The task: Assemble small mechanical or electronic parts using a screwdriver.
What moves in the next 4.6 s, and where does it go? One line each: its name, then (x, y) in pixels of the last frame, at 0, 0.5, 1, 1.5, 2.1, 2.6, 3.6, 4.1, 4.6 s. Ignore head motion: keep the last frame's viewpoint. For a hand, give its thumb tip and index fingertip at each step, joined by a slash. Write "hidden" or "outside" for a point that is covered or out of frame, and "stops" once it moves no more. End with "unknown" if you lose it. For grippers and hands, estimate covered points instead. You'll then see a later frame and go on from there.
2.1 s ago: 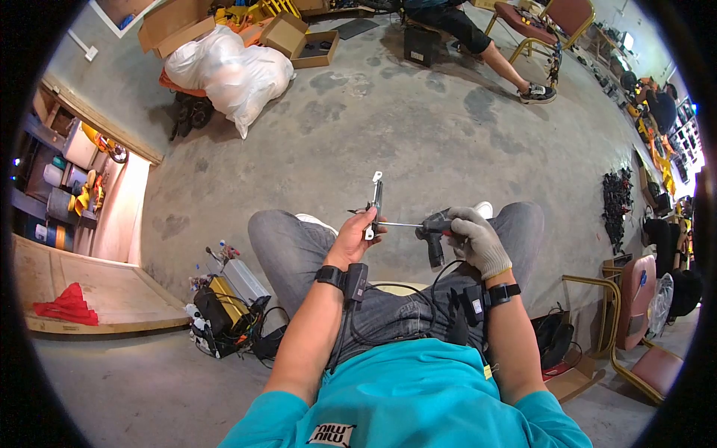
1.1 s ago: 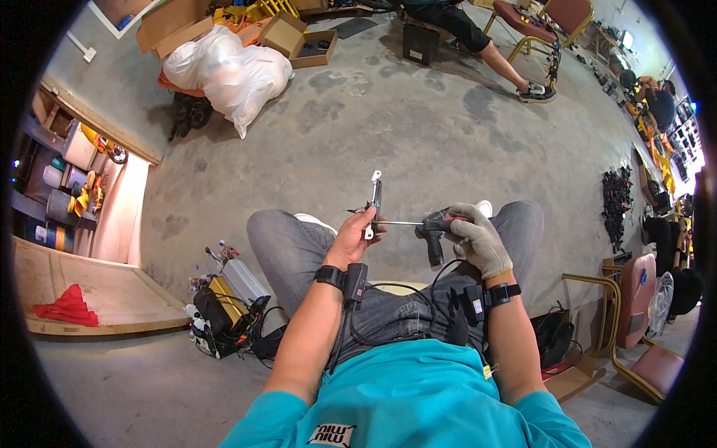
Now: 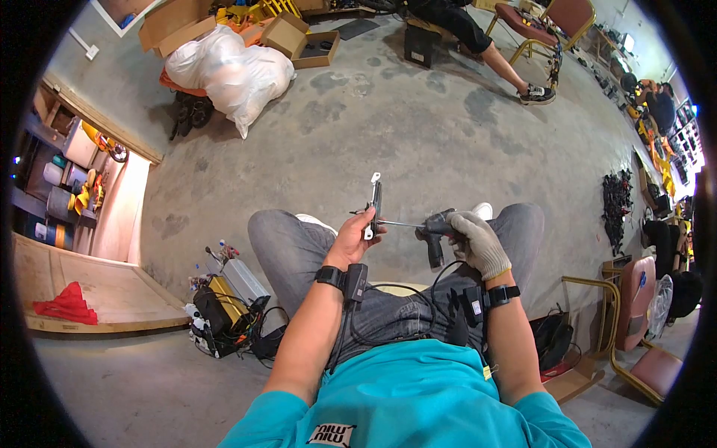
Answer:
black and white wired display unit: (374, 206) (396, 221) (409, 231) (413, 237) (416, 221) (408, 219) stops
screwdriver with black and red handle: (427, 227) (455, 196) (466, 201) (458, 214) (465, 213) (457, 217) stops
left hand: (367, 208)/(376, 215) (385, 221)/(394, 228) (395, 230)/(399, 236) (400, 235)/(403, 240) (384, 216)/(392, 212) (386, 219)/(382, 216) (387, 215)/(385, 214) (386, 220)/(381, 223) (386, 217)/(380, 219)
right hand: (454, 215)/(446, 216) (467, 203)/(455, 215) (453, 218)/(446, 222) (442, 228)/(441, 218) (441, 229)/(434, 226) (432, 241)/(430, 232) stops

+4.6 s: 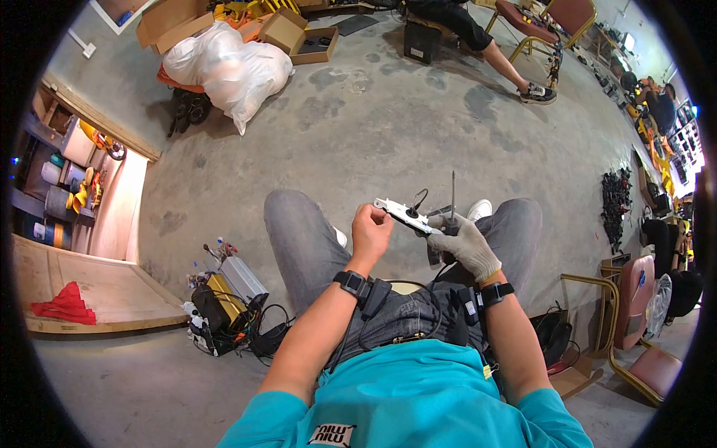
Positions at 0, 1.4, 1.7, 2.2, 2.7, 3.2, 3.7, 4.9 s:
screwdriver with black and red handle: (453, 216) (455, 216) (454, 215) (453, 216) (455, 216) (456, 215) (453, 216) (467, 212)
left hand: (386, 214)/(380, 216) (386, 217)/(383, 215) (386, 216)/(385, 215) (387, 214)/(385, 215) (386, 214)/(383, 214) (385, 214)/(383, 215) (385, 213)/(384, 216) (367, 221)/(369, 222)
right hand: (431, 239)/(431, 226) (434, 240)/(431, 226) (433, 240)/(431, 228) (432, 241)/(431, 228) (433, 240)/(431, 228) (433, 238)/(430, 229) (432, 238)/(431, 229) (446, 223)/(441, 220)

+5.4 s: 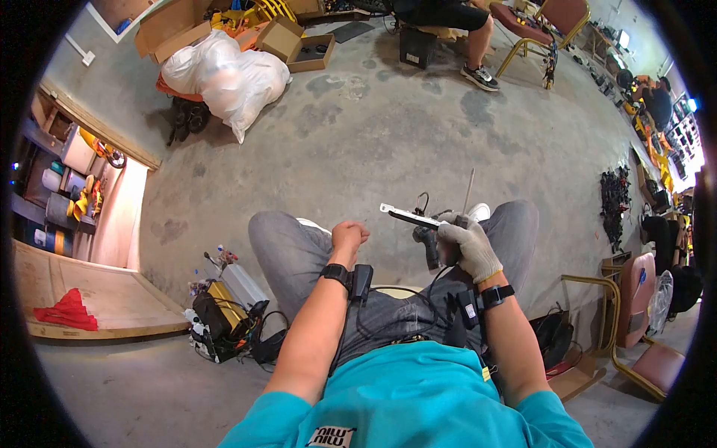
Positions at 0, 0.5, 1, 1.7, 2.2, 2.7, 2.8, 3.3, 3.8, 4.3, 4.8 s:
black and white wired display unit: (414, 218) (414, 217) (407, 235) (417, 250) (396, 217) (400, 223) (402, 225) (414, 243) (428, 216) (424, 216) (406, 213)
screwdriver with black and red handle: (464, 215) (464, 215) (452, 219) (451, 217) (450, 218) (458, 214) (458, 215) (448, 216) (466, 214) (448, 231) (426, 235)
left hand: (359, 227)/(361, 225) (355, 219)/(360, 217) (382, 219)/(391, 226) (409, 260)/(410, 261) (389, 225)/(403, 231) (386, 218)/(400, 231) (388, 219)/(403, 233) (394, 228)/(411, 249) (392, 221)/(413, 230) (411, 226)/(422, 213) (400, 214)/(411, 197)
right hand: (441, 228)/(437, 224) (442, 226)/(437, 224) (434, 235)/(430, 234) (435, 225)/(431, 235) (436, 229)/(431, 232) (439, 229)/(438, 223) (438, 229)/(438, 222) (434, 232)/(432, 217) (449, 217)/(447, 210) (441, 224)/(433, 220) (423, 233)/(412, 235)

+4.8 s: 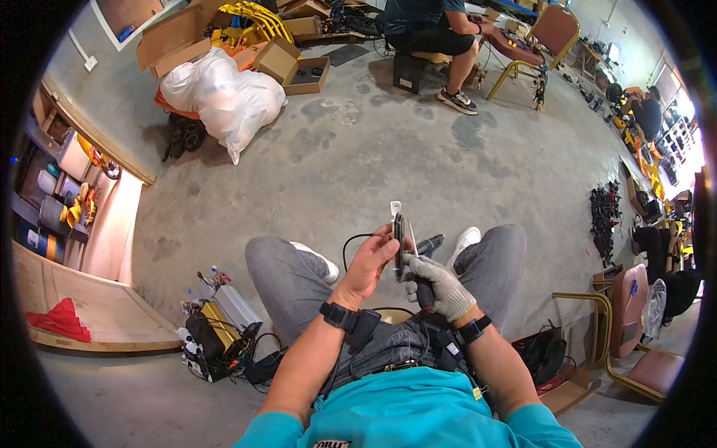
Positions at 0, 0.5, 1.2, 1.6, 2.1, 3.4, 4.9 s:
black and white wired display unit: (399, 243) (368, 242) (365, 248) (367, 246) (369, 246) (367, 249) (366, 251)
screwdriver with black and red handle: (418, 263) (431, 261) (432, 239) stops
left hand: (393, 244)/(403, 228) (353, 227)/(377, 232) (357, 235)/(370, 231) (370, 248)/(368, 224) (371, 250)/(370, 224) (372, 255)/(371, 224) (370, 257)/(371, 227)
right hand: (415, 261)/(405, 263) (422, 267)/(418, 258) (451, 258)/(447, 243) (458, 248)/(455, 239) (457, 249)/(452, 241) (459, 243)/(447, 240) (460, 242)/(447, 240)

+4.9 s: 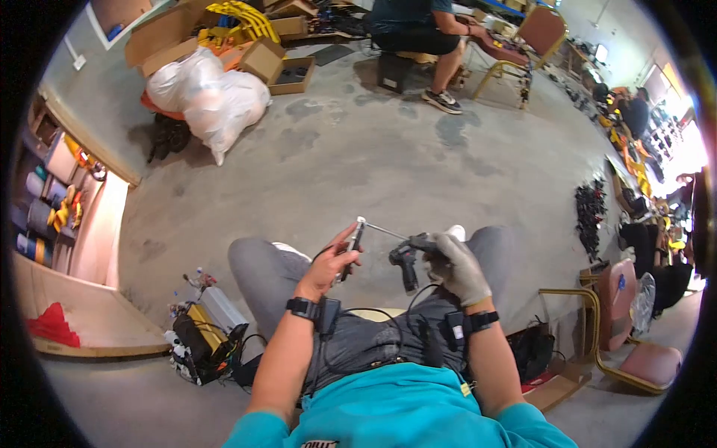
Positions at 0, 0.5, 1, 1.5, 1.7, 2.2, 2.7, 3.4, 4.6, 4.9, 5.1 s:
black and white wired display unit: (350, 250) (349, 247) (350, 248) (350, 248) (348, 248) (350, 248) (350, 248) (332, 238) (329, 239) stops
left hand: (354, 255)/(354, 225) (352, 252)/(351, 225) (351, 253)/(352, 224) (351, 253)/(352, 224) (350, 252)/(351, 224) (350, 252)/(351, 224) (350, 252)/(351, 224) (340, 243)/(340, 234) (339, 251)/(332, 245) (335, 250)/(329, 247) (332, 248)/(324, 245)
right hand: (443, 239)/(430, 237) (438, 244)/(424, 246) (442, 237)/(431, 236) (446, 240)/(435, 236) (437, 248)/(428, 240) (443, 240)/(435, 234) (435, 248)/(426, 242) stops

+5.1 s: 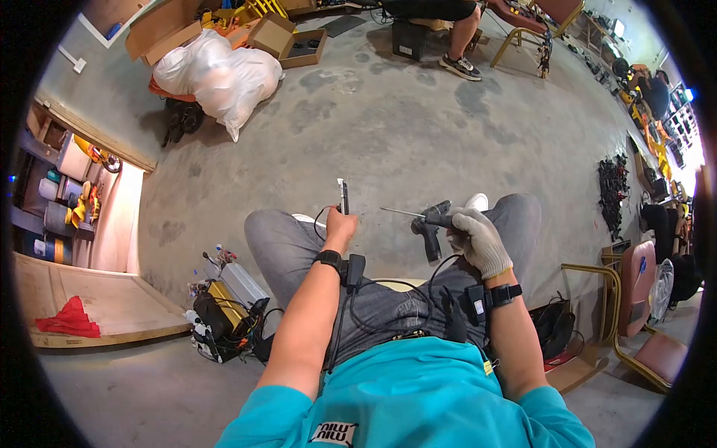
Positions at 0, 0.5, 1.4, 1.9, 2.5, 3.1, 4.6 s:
black and white wired display unit: (344, 205) (350, 206) (369, 209) stops
left hand: (351, 217)/(344, 214) (347, 196)/(354, 204) (360, 200)/(372, 206) (362, 203)/(370, 209) stops

